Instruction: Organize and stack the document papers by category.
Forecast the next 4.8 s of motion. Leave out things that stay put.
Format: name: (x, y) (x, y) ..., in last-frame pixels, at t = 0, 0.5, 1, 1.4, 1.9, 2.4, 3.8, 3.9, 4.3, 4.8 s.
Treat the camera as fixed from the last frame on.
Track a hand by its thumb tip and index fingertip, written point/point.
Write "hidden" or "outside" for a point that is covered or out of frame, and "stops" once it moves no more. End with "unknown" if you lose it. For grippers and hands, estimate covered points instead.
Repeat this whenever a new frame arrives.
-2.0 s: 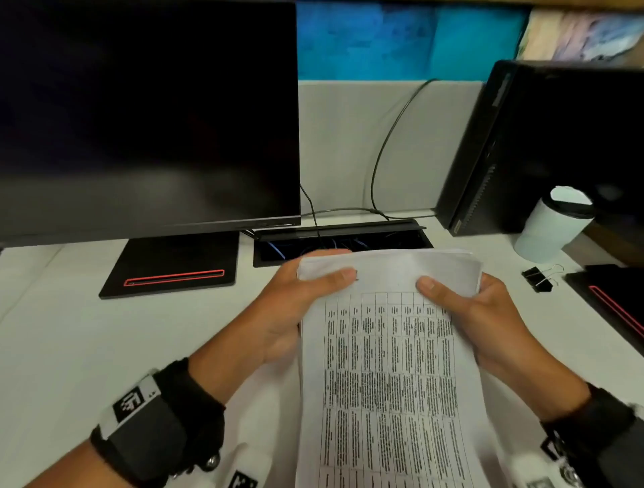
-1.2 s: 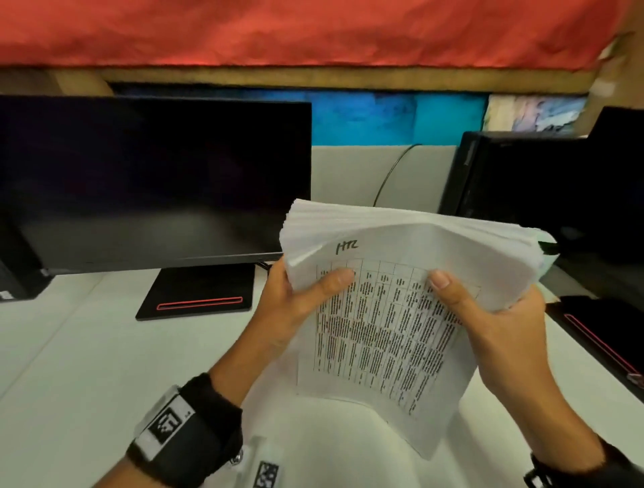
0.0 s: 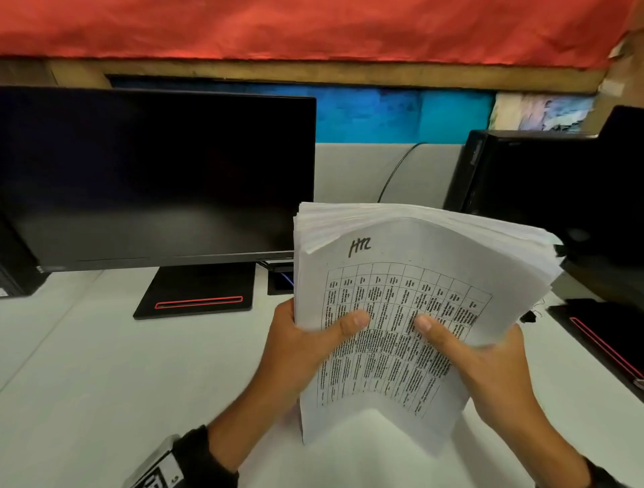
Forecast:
stack of printed papers: (392, 332) (393, 336) (402, 346) (398, 353) (403, 352) (410, 343) (397, 308) (392, 328) (392, 335) (389, 342)
left hand: (368, 317)/(336, 285) (358, 329)/(344, 295) (351, 274)/(360, 240) (386, 268)/(367, 249) (383, 274)/(362, 252) (392, 258)/(383, 240) (372, 250)/(355, 224) (370, 275)/(356, 251) (360, 286)/(352, 259) (337, 245)/(346, 230)
right hand: (421, 328)/(441, 299) (456, 284)/(463, 250) (450, 293)/(470, 264) (460, 298)/(471, 257) (454, 280)/(429, 238) (458, 271)/(475, 248) (429, 286)/(437, 293) (424, 308)/(428, 308) (435, 321)/(442, 303) (523, 248)/(488, 253)

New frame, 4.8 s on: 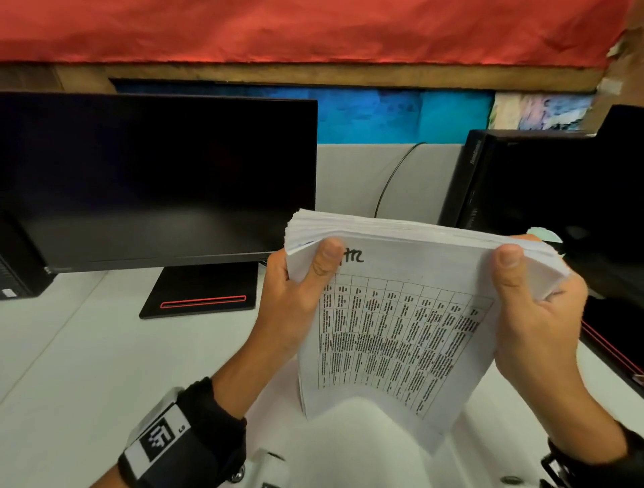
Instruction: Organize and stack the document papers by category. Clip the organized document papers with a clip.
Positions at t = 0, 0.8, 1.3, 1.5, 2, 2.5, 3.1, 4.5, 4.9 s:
stack of printed papers: (390, 337) (383, 346) (385, 350) (390, 347) (397, 362) (384, 380) stops
black binder clip: (524, 309) (524, 309) (524, 309) (524, 309) (524, 309) (524, 309) (524, 309) (511, 302) (473, 295)
left hand: (340, 244)/(349, 230) (346, 257)/(355, 230) (343, 246)/(351, 238) (344, 250)/(352, 240) (355, 235)/(353, 251) (349, 298)/(349, 310) (345, 297)/(347, 298) (367, 304)/(362, 312) (365, 305)/(362, 311)
right hand: (519, 245)/(486, 250) (460, 274)/(450, 229) (461, 283)/(446, 245) (455, 290)/(490, 225) (428, 268)/(427, 256) (390, 309)/(392, 321) (397, 292)/(393, 303) (514, 292)/(522, 297) (467, 283)/(482, 292)

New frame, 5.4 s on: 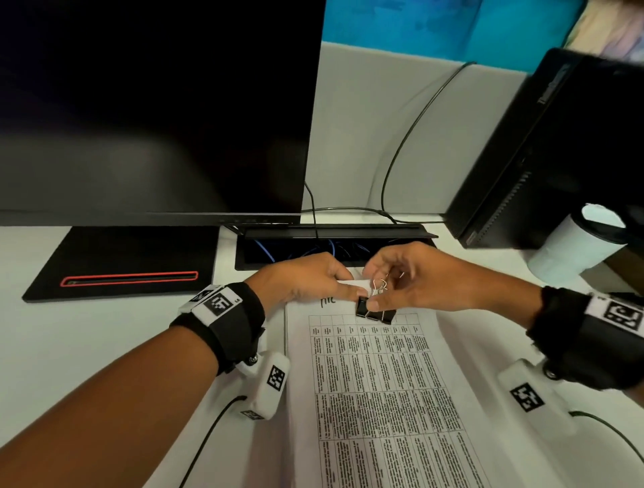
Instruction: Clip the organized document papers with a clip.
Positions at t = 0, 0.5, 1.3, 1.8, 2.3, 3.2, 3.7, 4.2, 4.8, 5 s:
black binder clip: (375, 310) (376, 299) (370, 296) (370, 299) (350, 273) (334, 277) (328, 271) (351, 276) (355, 281) (353, 283)
left hand: (367, 296)/(356, 304) (367, 293)/(359, 301) (363, 297)/(358, 299) (361, 298)/(361, 302) (361, 296)/(351, 302) (362, 299)/(356, 294) (363, 296)/(349, 288) (361, 296)/(353, 300) (361, 301)/(340, 288) (360, 302)/(336, 269)
right hand: (368, 310)/(365, 282) (365, 301)/(363, 288) (354, 285)/(354, 283) (354, 298)/(362, 278) (362, 267)/(357, 247) (343, 255)/(341, 264) (345, 260)/(337, 246) (355, 250)/(359, 251) (362, 252)/(368, 258) (360, 254)/(364, 259)

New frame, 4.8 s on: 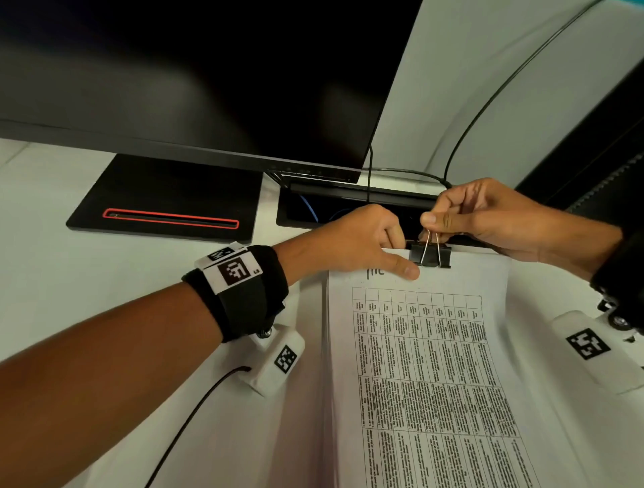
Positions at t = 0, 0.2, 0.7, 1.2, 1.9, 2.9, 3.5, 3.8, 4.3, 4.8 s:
stack of printed papers: (435, 405) (435, 404) (437, 411) (439, 413) (449, 436) (451, 438) (450, 409) (450, 418) (429, 383) (428, 368)
black binder clip: (430, 255) (425, 257) (435, 262) (455, 261) (499, 279) (480, 259) (468, 293) (450, 303) (424, 271) (421, 234)
left hand: (416, 277)/(390, 260) (414, 278)/(391, 238) (415, 287)/(400, 264) (428, 282)/(411, 265) (470, 306)/(448, 278) (457, 275)/(435, 263) (346, 470)/(309, 373) outside/(333, 401) outside/(347, 401) outside/(369, 433)
right hand: (425, 223)/(428, 231) (423, 224)/(424, 231) (440, 233)/(432, 235) (482, 189)/(465, 192) (466, 285)/(468, 296) (532, 338)/(502, 319) outside/(536, 432) (544, 481)/(526, 433) (536, 456)/(533, 427) (526, 440)/(525, 407)

